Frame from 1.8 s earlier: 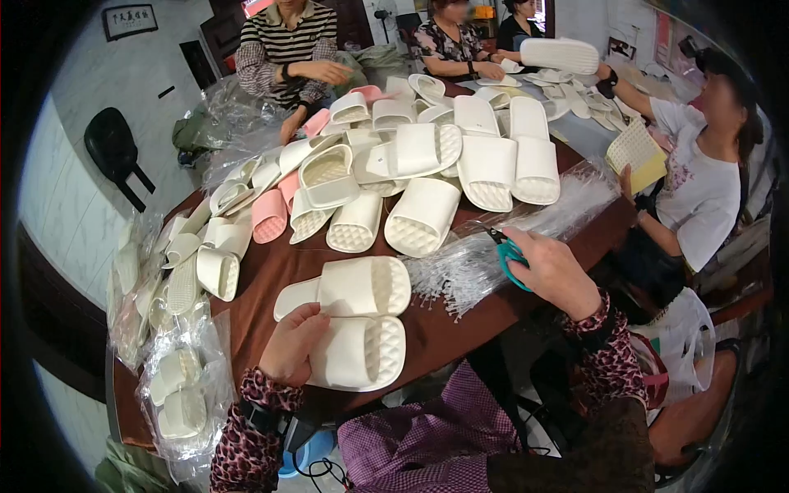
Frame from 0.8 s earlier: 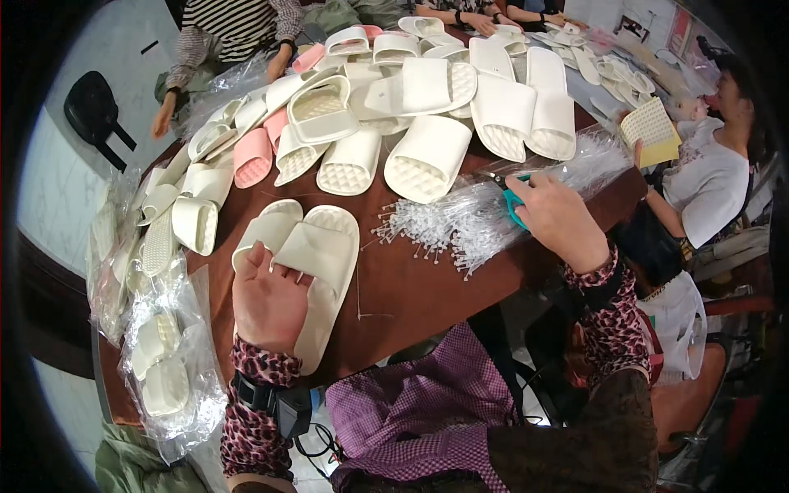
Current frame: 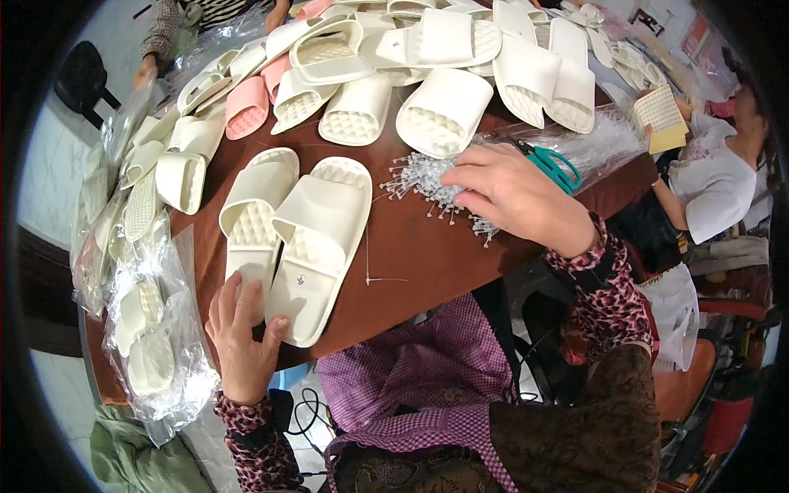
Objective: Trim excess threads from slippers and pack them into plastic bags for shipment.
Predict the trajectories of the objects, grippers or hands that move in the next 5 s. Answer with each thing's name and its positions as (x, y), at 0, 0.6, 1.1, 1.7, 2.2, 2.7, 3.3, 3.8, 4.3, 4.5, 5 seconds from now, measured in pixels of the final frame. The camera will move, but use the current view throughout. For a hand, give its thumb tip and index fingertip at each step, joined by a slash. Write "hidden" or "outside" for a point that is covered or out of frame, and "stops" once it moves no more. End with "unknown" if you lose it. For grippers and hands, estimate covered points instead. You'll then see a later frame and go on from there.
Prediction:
cream slide slipper: (255, 228) (247, 230) (248, 231) (260, 251) stops
cream slide slipper with size sticker: (318, 246) (320, 249) (324, 249) (337, 259) stops
thin clear plastic loop fastener: hidden (407, 167) (392, 127) (315, 225) (256, 320) (315, 367) (284, 353) (292, 255) (330, 181) (326, 182) (266, 201)
left hand: (286, 319)/(253, 285) (300, 308)/(267, 273) (308, 307)/(281, 281) (307, 329)/(283, 294) (227, 349)/(233, 322) (219, 347)/(225, 317) (245, 342)/(246, 331) (265, 243)/(275, 238) (277, 231)/(285, 227) (281, 240)/(288, 232) (276, 241)/(285, 238)
right hand: (466, 198)/(456, 181) (421, 171)/(426, 173) (413, 133)/(406, 119) (303, 392)/(279, 377) (311, 370)/(287, 340) (403, 362)/(380, 339) (353, 376)/(344, 363) (356, 285)/(329, 269) (360, 156)/(382, 153) (356, 157)/(368, 155) (267, 177)/(263, 176)

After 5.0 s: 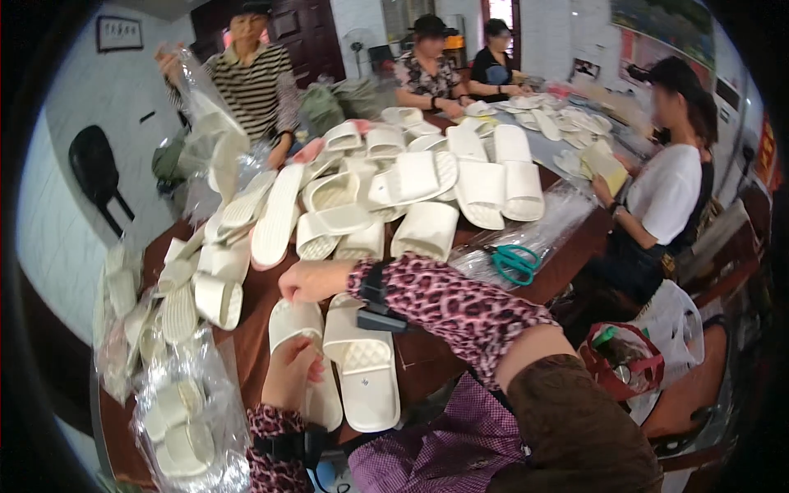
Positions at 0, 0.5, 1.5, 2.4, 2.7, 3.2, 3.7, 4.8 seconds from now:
cream slide slipper: (300, 351) (300, 351) (300, 351) (300, 351) (311, 336) (318, 335) (314, 329) (314, 336)
thin clear plastic loop fastener: (298, 318) (310, 306) (297, 309) (309, 276) (303, 266) (322, 270) (314, 269) (319, 281)
left hand: (311, 349)/(317, 346) (310, 344)/(315, 341) (315, 342)/(318, 338) (311, 348)/(311, 338) (306, 290)/(299, 266) (318, 276)/(322, 279) (306, 277)/(311, 276) (310, 284)/(320, 285)
right hand: (297, 300)/(293, 299) (308, 294)/(303, 293) (300, 296)/(293, 298) (314, 256)/(311, 258) (317, 256)/(312, 254) (333, 260)/(329, 258) (329, 273)/(324, 271) (327, 278)/(325, 275)

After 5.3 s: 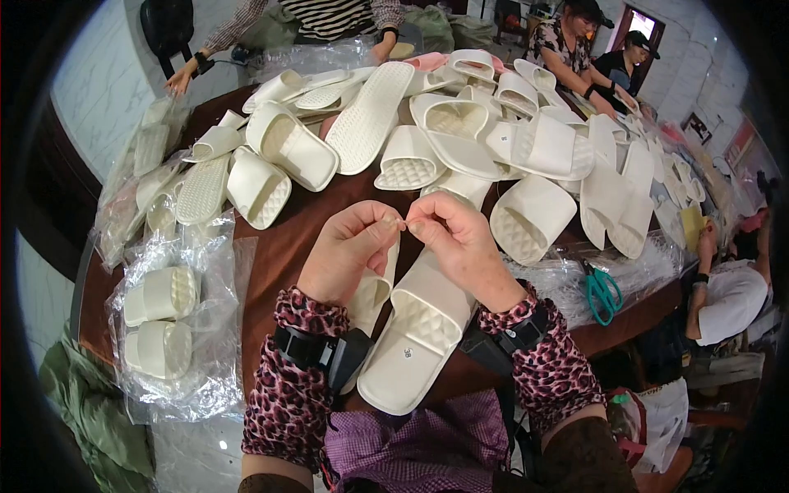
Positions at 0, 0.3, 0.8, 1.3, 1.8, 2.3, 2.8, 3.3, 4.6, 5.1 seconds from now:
cream slide slipper: (372, 293) (373, 296) (373, 296) (359, 290) (424, 190) hidden hidden hidden hidden hidden
cream slide slipper with size sticker: (417, 333) (416, 333) (416, 331) (431, 315) (563, 214) (472, 225) stops
thin clear plastic loop fastener: (404, 223) (403, 224) (404, 235) (401, 205) (544, 14) hidden hidden hidden hidden hidden
cream slide slipper with size sticker: hidden hidden hidden hidden hidden (346, 107) (375, 116) (408, 147) (545, 115) (550, 130)
left hand: (391, 220)/(398, 224) (392, 225)/(395, 219) (396, 234)/(399, 237) (345, 199)/(356, 190) (334, 197)/(337, 190) (338, 200)/(335, 195) (337, 205)/(335, 198) (357, 210)/(357, 201) (358, 218)/(361, 214) (364, 215)/(365, 209)
right hand: (414, 224)/(411, 222) (414, 229)/(414, 227) (415, 233)/(416, 231) (440, 204)/(434, 202) (573, 16)/(565, 29) (605, 70)/(607, 64) (429, 44)/(434, 36) (469, 90)/(475, 76) (615, 104)/(609, 91) (524, 43)/(522, 30)

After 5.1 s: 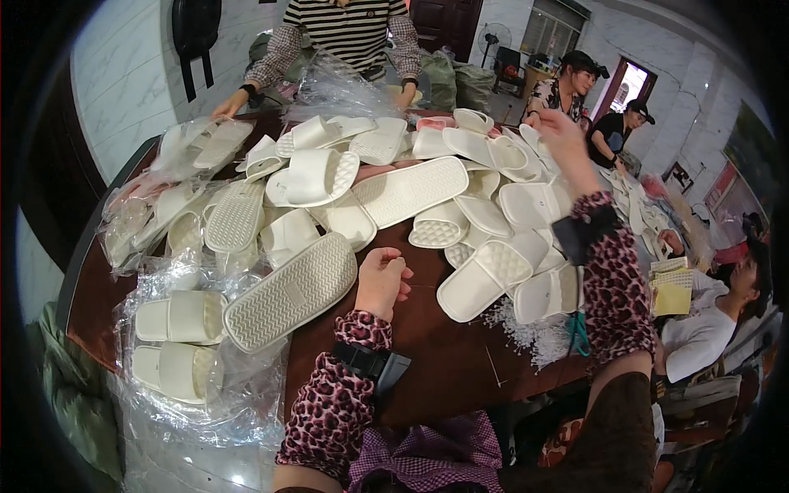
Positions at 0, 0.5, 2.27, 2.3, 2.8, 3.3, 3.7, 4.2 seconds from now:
teal-handled scissors: (577, 333) (577, 333) (577, 333) (577, 333) (577, 333) (577, 333) (574, 323) (595, 345)
cream slide slipper: (313, 179) (314, 178) (390, 351) (390, 357) (354, 344) stops
left hand: (401, 260)/(399, 254) (401, 257)/(402, 252) (364, 306)/(369, 279) (373, 322)/(378, 288) (382, 285)/(381, 274) (390, 282)/(394, 269) (364, 298)/(370, 286) (364, 309)/(375, 295)
right hand: (540, 126)/(539, 113) (350, 143)/(346, 141) (498, 319)/(473, 309) (478, 337)/(453, 329) (457, 326)/(446, 305) (571, 322)/(577, 310) (572, 321)/(581, 307) (595, 351)/(600, 336)

